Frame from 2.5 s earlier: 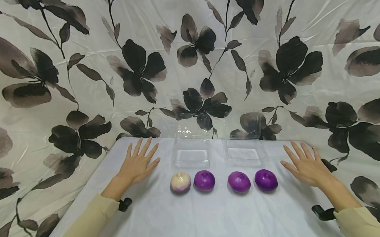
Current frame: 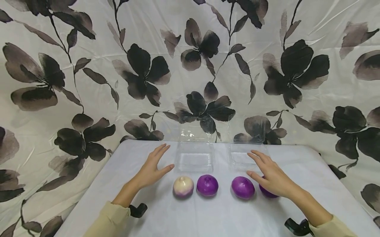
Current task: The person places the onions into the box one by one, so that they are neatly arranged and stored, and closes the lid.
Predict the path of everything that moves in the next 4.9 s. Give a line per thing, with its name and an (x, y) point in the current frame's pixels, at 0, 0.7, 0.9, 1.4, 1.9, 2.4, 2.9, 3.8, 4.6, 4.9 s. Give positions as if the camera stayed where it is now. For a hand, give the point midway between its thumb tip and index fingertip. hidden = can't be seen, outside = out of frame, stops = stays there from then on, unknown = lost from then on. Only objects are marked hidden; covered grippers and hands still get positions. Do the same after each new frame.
purple onion: (207, 186) (207, 186) (207, 186) (207, 186) (207, 186) (207, 185) (206, 185) (209, 166) (203, 157) (198, 154)
right hand: (241, 161) (225, 166) (219, 168) (207, 175) (201, 178) (199, 181) (197, 182) (200, 163) (193, 154) (190, 151)

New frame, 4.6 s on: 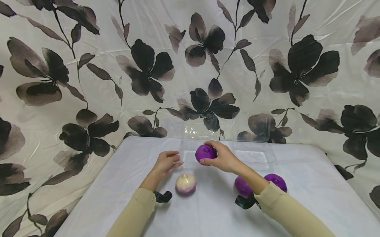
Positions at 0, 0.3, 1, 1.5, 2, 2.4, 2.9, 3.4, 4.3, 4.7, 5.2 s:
purple onion: (206, 155) (201, 152) (194, 150) (192, 151) (191, 151) (191, 153) stops
right hand: (197, 151) (193, 149) (187, 146) (185, 146) (184, 147) (183, 150) (183, 151) (184, 151) (191, 151) (190, 158) (189, 168)

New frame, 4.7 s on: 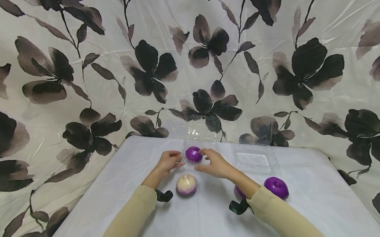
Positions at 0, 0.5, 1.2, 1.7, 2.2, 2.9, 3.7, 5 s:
white onion with purple base: (186, 186) (186, 186) (186, 186) (187, 186) (187, 185) (192, 181) (206, 161) (208, 151)
right hand: (191, 159) (191, 169) (184, 180) (180, 182) (179, 182) (184, 179) (199, 159) (201, 149)

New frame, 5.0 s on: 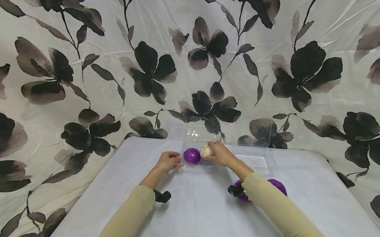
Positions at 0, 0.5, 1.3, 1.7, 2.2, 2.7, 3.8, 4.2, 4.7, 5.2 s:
right hand: (200, 151) (200, 152) (201, 156) (201, 156) (203, 144) (213, 134) (212, 131) (214, 131) (216, 140) (213, 147)

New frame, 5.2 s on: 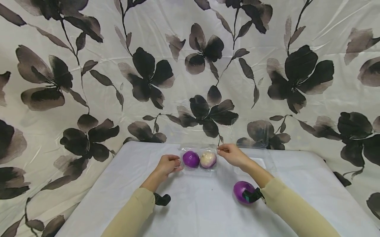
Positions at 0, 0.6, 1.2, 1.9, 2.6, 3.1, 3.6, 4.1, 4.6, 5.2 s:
left hand: (175, 159) (175, 158) (174, 160) (175, 161) (175, 161) (175, 160) (170, 159) (176, 156) (195, 156) (222, 153)
right hand: (212, 150) (213, 157) (213, 159) (212, 162) (211, 162) (213, 160) (218, 162) (231, 166) (254, 170) (264, 180)

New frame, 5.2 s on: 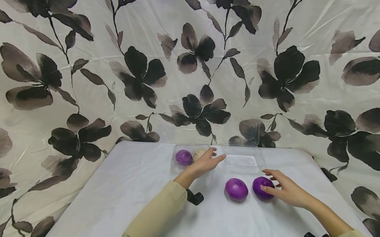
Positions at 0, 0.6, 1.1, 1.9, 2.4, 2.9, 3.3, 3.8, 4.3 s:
dark purple onion: (264, 188) (263, 188) (263, 187) (262, 187) (260, 177) (248, 158) (240, 155) (236, 156) (234, 158)
left hand: (214, 151) (218, 154) (215, 155) (220, 157) stops
right hand: (255, 177) (256, 184) (254, 183) (254, 183) (252, 173) (242, 155) (234, 152) (230, 153) (227, 156)

